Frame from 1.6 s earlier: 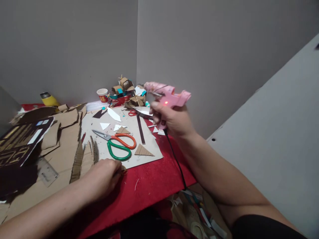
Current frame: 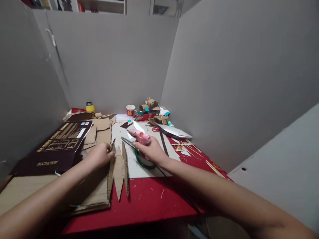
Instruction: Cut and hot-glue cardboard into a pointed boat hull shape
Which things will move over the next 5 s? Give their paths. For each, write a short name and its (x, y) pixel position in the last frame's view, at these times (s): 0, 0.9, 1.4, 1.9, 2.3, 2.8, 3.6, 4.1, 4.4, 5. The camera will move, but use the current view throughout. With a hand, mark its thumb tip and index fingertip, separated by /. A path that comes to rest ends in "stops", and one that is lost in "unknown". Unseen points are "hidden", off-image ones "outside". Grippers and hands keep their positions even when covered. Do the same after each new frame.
pink hot glue gun: (140, 137) (137, 139) (139, 144) (137, 146) (136, 144) (144, 141) (137, 156) stops
corrugated cardboard boat hull piece: (119, 169) (122, 173) (126, 163) (125, 172) (123, 174) (121, 173) (118, 172) stops
left hand: (114, 153)/(112, 156) (117, 149)/(121, 149) unknown
right hand: (133, 144)/(132, 140) (127, 146)/(126, 139) (129, 152)/(126, 141) (128, 152)/(125, 148) (127, 152)/(124, 141) (134, 145)/(128, 139) (130, 160)/(129, 160) (130, 161)/(135, 165) stops

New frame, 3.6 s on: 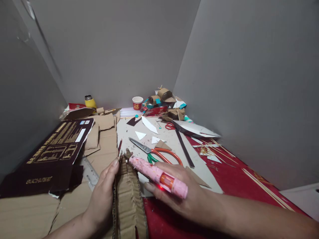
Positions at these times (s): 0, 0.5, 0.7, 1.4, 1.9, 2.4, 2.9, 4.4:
pink hot glue gun: (157, 177) (157, 178) (157, 179) (157, 179) (156, 166) (156, 156) (153, 157) (154, 161)
corrugated cardboard boat hull piece: (129, 199) (129, 199) (129, 200) (129, 200) (129, 200) (136, 209) (137, 212) (139, 212)
left hand: (115, 167)/(120, 161) (115, 166)/(120, 160) (115, 167)/(119, 161) (115, 165)/(120, 161) (115, 166)/(121, 161) (127, 172)/(133, 170) (132, 175)/(137, 173) (136, 174)/(134, 174)
right hand: (148, 185)/(144, 181) (147, 186)/(154, 190) (147, 187)/(156, 191) (147, 187)/(153, 191) unknown

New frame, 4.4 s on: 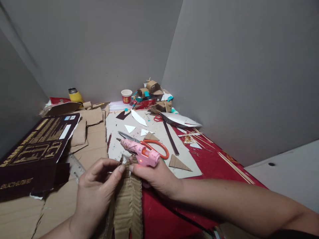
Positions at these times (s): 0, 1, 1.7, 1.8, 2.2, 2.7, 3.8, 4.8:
corrugated cardboard boat hull piece: (127, 202) (129, 203) (131, 201) (131, 197) (131, 197) (131, 198) (131, 202) (130, 201)
left hand: (123, 167)/(122, 168) (124, 168)/(126, 170) (117, 160)/(107, 152) (104, 152)/(99, 154) (120, 169)/(116, 166) (120, 168)/(117, 161) (122, 166)/(119, 156) (121, 166)/(122, 160)
right hand: (128, 168)/(122, 144) (130, 168)/(127, 164) (129, 163)/(124, 156) (130, 161)/(124, 151) (130, 162)/(128, 159) (131, 165)/(139, 166) stops

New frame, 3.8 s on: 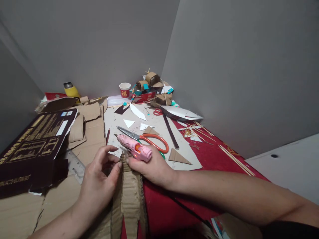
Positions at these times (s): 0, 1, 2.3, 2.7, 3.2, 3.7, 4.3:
left hand: (120, 161)/(117, 151) (120, 162)/(120, 155) (120, 161)/(124, 156) (121, 159)/(119, 161) (122, 156)/(118, 155) (124, 160)/(131, 161) (125, 162)/(130, 162)
right hand: (129, 160)/(137, 160) (128, 160)/(137, 161) (128, 159)/(131, 159) (128, 158)/(133, 158) (127, 158)/(135, 162) (128, 157)/(126, 156) (128, 159)/(136, 160)

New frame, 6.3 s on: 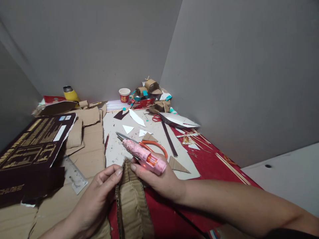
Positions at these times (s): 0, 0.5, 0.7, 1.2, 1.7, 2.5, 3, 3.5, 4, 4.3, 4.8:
pink hot glue gun: (145, 156) (156, 155) (157, 174) (144, 171) (143, 170) (143, 172) (143, 173) (156, 139) (168, 147) stops
corrugated cardboard boat hull piece: (133, 206) (123, 199) (120, 197) (117, 196) (117, 196) (116, 197) (116, 196) (111, 194) (113, 205) (117, 206) (116, 208)
left hand: (124, 171)/(126, 168) (116, 163)/(118, 160) (110, 160)/(113, 157) (109, 157)/(113, 154) (110, 158)/(116, 156) (109, 157)/(115, 157) (109, 157)/(115, 155) (105, 154)/(110, 148) (107, 157)/(114, 155) (110, 160)/(119, 158) (110, 161)/(118, 160)
right hand: (132, 167)/(134, 167) (140, 164)/(130, 151) (143, 179)/(145, 180) (137, 179)/(142, 180) (136, 177)/(135, 175) unknown

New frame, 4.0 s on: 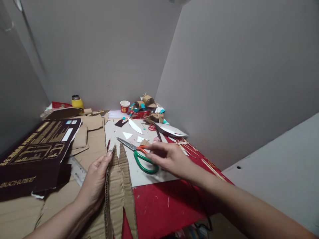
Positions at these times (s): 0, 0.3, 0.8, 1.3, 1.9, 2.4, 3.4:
corrugated cardboard boat hull piece: (119, 193) (122, 195) (121, 196) (121, 194) (121, 195) (120, 197) (119, 200)
left hand: (115, 153)/(120, 152) (117, 155)/(123, 155) (118, 156)/(122, 158) (117, 156)/(120, 157) (117, 155)/(120, 156) (119, 158)/(121, 159) (116, 158)/(115, 169)
right hand: (147, 155)/(145, 152) (127, 167)/(129, 168) (128, 167)/(132, 170) (127, 165)/(124, 170) (126, 165)/(127, 166) (125, 167)/(123, 168) (123, 167)/(118, 170)

